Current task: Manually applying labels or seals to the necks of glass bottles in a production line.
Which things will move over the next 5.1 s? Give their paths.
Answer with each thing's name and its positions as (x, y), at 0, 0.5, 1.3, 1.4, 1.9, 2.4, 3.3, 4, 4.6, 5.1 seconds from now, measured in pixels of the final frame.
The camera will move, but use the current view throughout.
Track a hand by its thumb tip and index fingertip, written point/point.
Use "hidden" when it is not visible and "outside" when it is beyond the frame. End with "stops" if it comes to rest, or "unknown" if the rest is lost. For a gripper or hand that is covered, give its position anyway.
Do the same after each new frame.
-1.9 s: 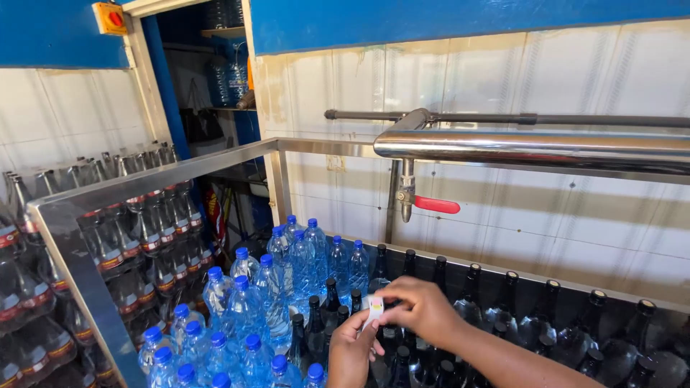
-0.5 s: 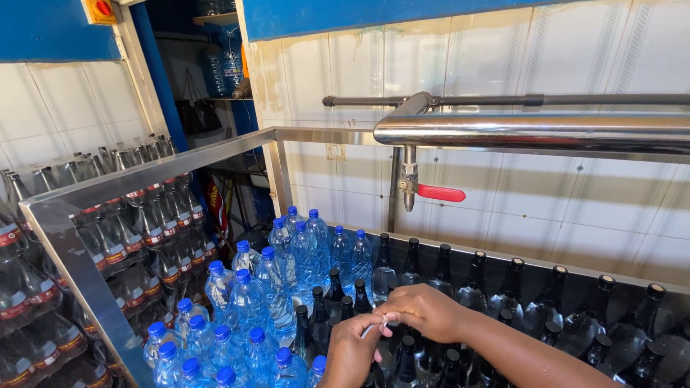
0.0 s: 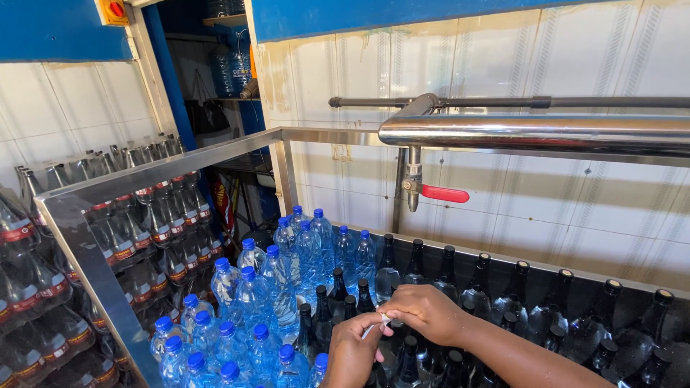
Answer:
white sticker backing strip: (376, 324) (381, 324) (372, 325) (372, 327) (371, 333) (348, 311) (303, 307) (299, 307) (298, 319) (305, 308)
left hand: (381, 320)/(392, 319) (386, 322)/(399, 319) (373, 335)/(376, 316) (373, 336)/(375, 318) (372, 341)/(372, 322) (345, 333)/(347, 299) (296, 299)/(307, 290) (292, 316)/(305, 310) (294, 324)/(307, 319) (298, 319)/(303, 302)
right hand: (389, 312)/(377, 317) (392, 312)/(380, 312) (465, 264)/(444, 244) (463, 262)/(443, 243) (466, 267)/(441, 244) (428, 244)/(425, 238) (321, 271)/(324, 272) (432, 261)/(420, 241) (433, 260)/(420, 239) (407, 251)/(410, 225)

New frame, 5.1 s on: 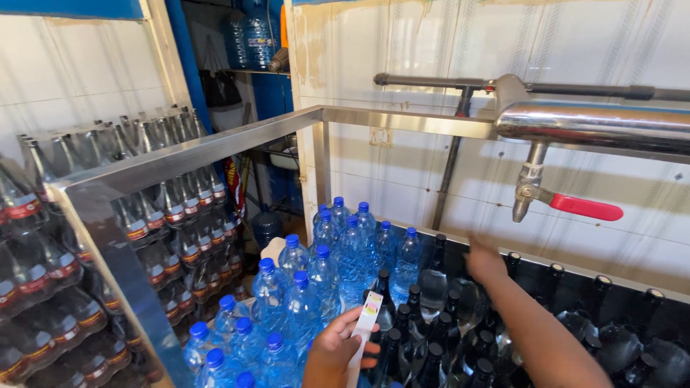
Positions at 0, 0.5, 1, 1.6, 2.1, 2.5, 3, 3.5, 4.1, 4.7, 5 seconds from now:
white sticker backing strip: (367, 319) (367, 321) (371, 326) (365, 340) (363, 339) (339, 318) (311, 331) (315, 324) (300, 320) (309, 320) (316, 320)
small round sticker: hidden hidden (394, 273) (441, 237) stops
left hand: (361, 333)/(361, 311) (376, 321)/(384, 311) (370, 326)/(372, 318) (364, 349)/(368, 348) (364, 349)/(369, 343) (331, 334)/(331, 317) (335, 317)/(340, 324) (315, 324)/(323, 313) (297, 335)/(303, 312) (304, 335)/(311, 311) (308, 338)/(315, 312)
right hand: (464, 255)/(468, 227) (371, 315)/(363, 311) (399, 266)/(391, 274) (450, 243)/(439, 233) (456, 255)/(438, 234) (433, 238)/(437, 246) (337, 325)/(319, 309) (356, 288)/(351, 298) (368, 325)/(348, 306) (377, 330)/(348, 309) (336, 312)/(333, 280)

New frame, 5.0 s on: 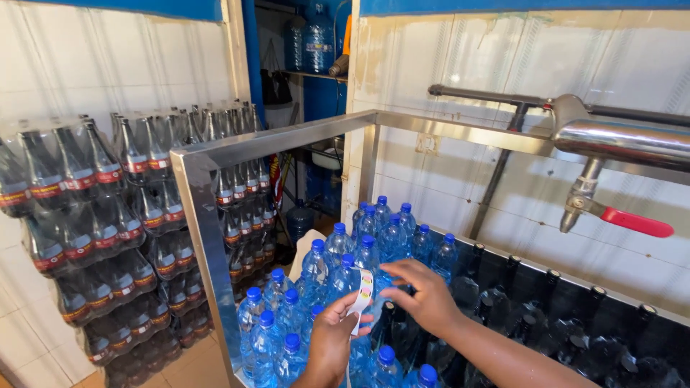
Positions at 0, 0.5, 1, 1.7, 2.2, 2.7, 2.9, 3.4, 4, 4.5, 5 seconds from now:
white sticker backing strip: (362, 297) (371, 317) (372, 310) (369, 304) (365, 305) (370, 312) (368, 312) (362, 302) (373, 318) (353, 302) (352, 308)
left hand: (355, 312)/(361, 291) (373, 314)/(383, 309) (369, 316)/(380, 300) (364, 318)/(370, 301) (360, 319)/(364, 306) (366, 321)/(364, 300) (365, 321)/(363, 300) (359, 315)/(361, 296) (373, 311)/(378, 309) (346, 317)/(350, 301) (347, 321)/(348, 306)
right hand: (382, 292)/(381, 265) (380, 314)/(369, 307) (396, 281)/(388, 291) (379, 291)/(372, 292) (415, 289)/(398, 279) (415, 295)/(398, 278) (419, 297)/(397, 281) (392, 274)/(391, 259) (378, 311)/(368, 307) (422, 277)/(412, 264) (437, 288)/(413, 266)

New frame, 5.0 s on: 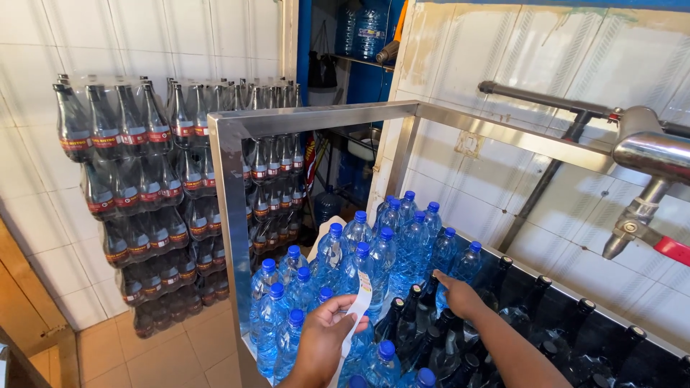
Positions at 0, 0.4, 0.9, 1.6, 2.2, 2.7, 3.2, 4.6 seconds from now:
white sticker backing strip: (361, 300) (359, 303) (364, 313) (407, 328) (409, 329) (399, 319) (402, 314) (371, 288)
left hand: (354, 312)/(357, 297) (351, 315)/(356, 300) (355, 316)/(371, 301) (404, 328)/(413, 323) (404, 327)/(412, 318) (399, 332)/(408, 318) (393, 331)/(401, 313) (349, 311)/(349, 294)
right hand: (455, 298)/(433, 270) (450, 302)/(432, 269) (431, 260)/(433, 269) (421, 322)/(405, 311) (418, 340)/(410, 311) (431, 308)/(418, 303) (408, 330)/(404, 304) (442, 345)/(431, 314)

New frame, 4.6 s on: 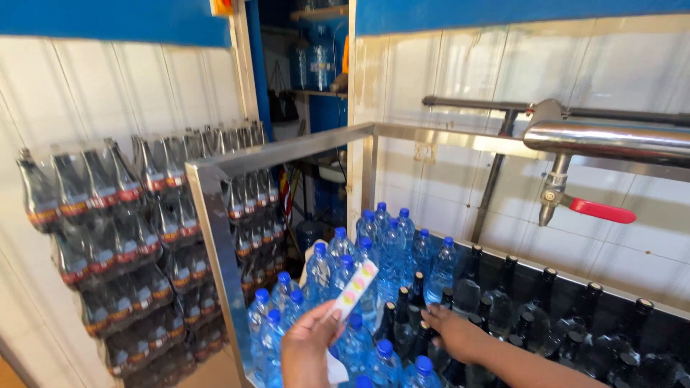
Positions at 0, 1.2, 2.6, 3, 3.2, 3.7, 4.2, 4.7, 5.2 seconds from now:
white sticker backing strip: (354, 292) hidden (365, 316) (381, 336) (385, 332) (377, 339) (380, 344) (377, 350) (387, 348)
right hand: (431, 337)/(417, 311) (425, 305)/(422, 307) (375, 327)/(377, 310) (387, 326)/(375, 329) (392, 317)/(386, 323) (463, 316)/(447, 291) (474, 324)/(447, 291) (455, 315)/(450, 291) (407, 342)/(402, 316)

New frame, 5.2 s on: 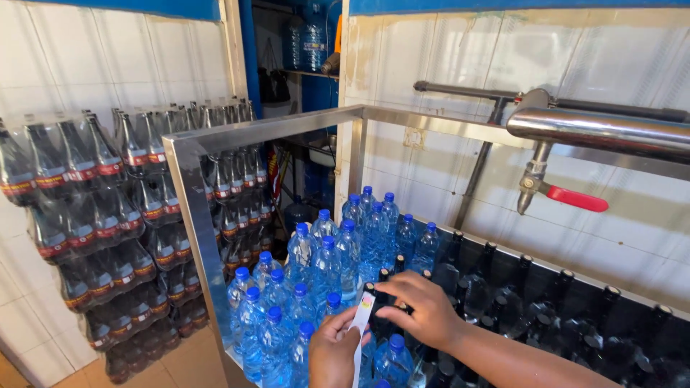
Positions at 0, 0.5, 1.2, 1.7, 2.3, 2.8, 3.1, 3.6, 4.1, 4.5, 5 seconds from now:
white sticker backing strip: (362, 316) (392, 327) (388, 332) (383, 327) (342, 326) outside outside outside outside outside outside
left hand: (357, 325)/(361, 305) (379, 332)/(391, 319) (378, 337)/(388, 325) (373, 332)/(382, 319) (337, 334)/(341, 324) outside/(63, 387) outside outside outside outside unknown
right hand: (381, 309)/(377, 286) (404, 302)/(393, 310) (440, 335)/(430, 312) (444, 341)/(428, 314) (436, 351)/(435, 306) outside outside outside outside outside outside

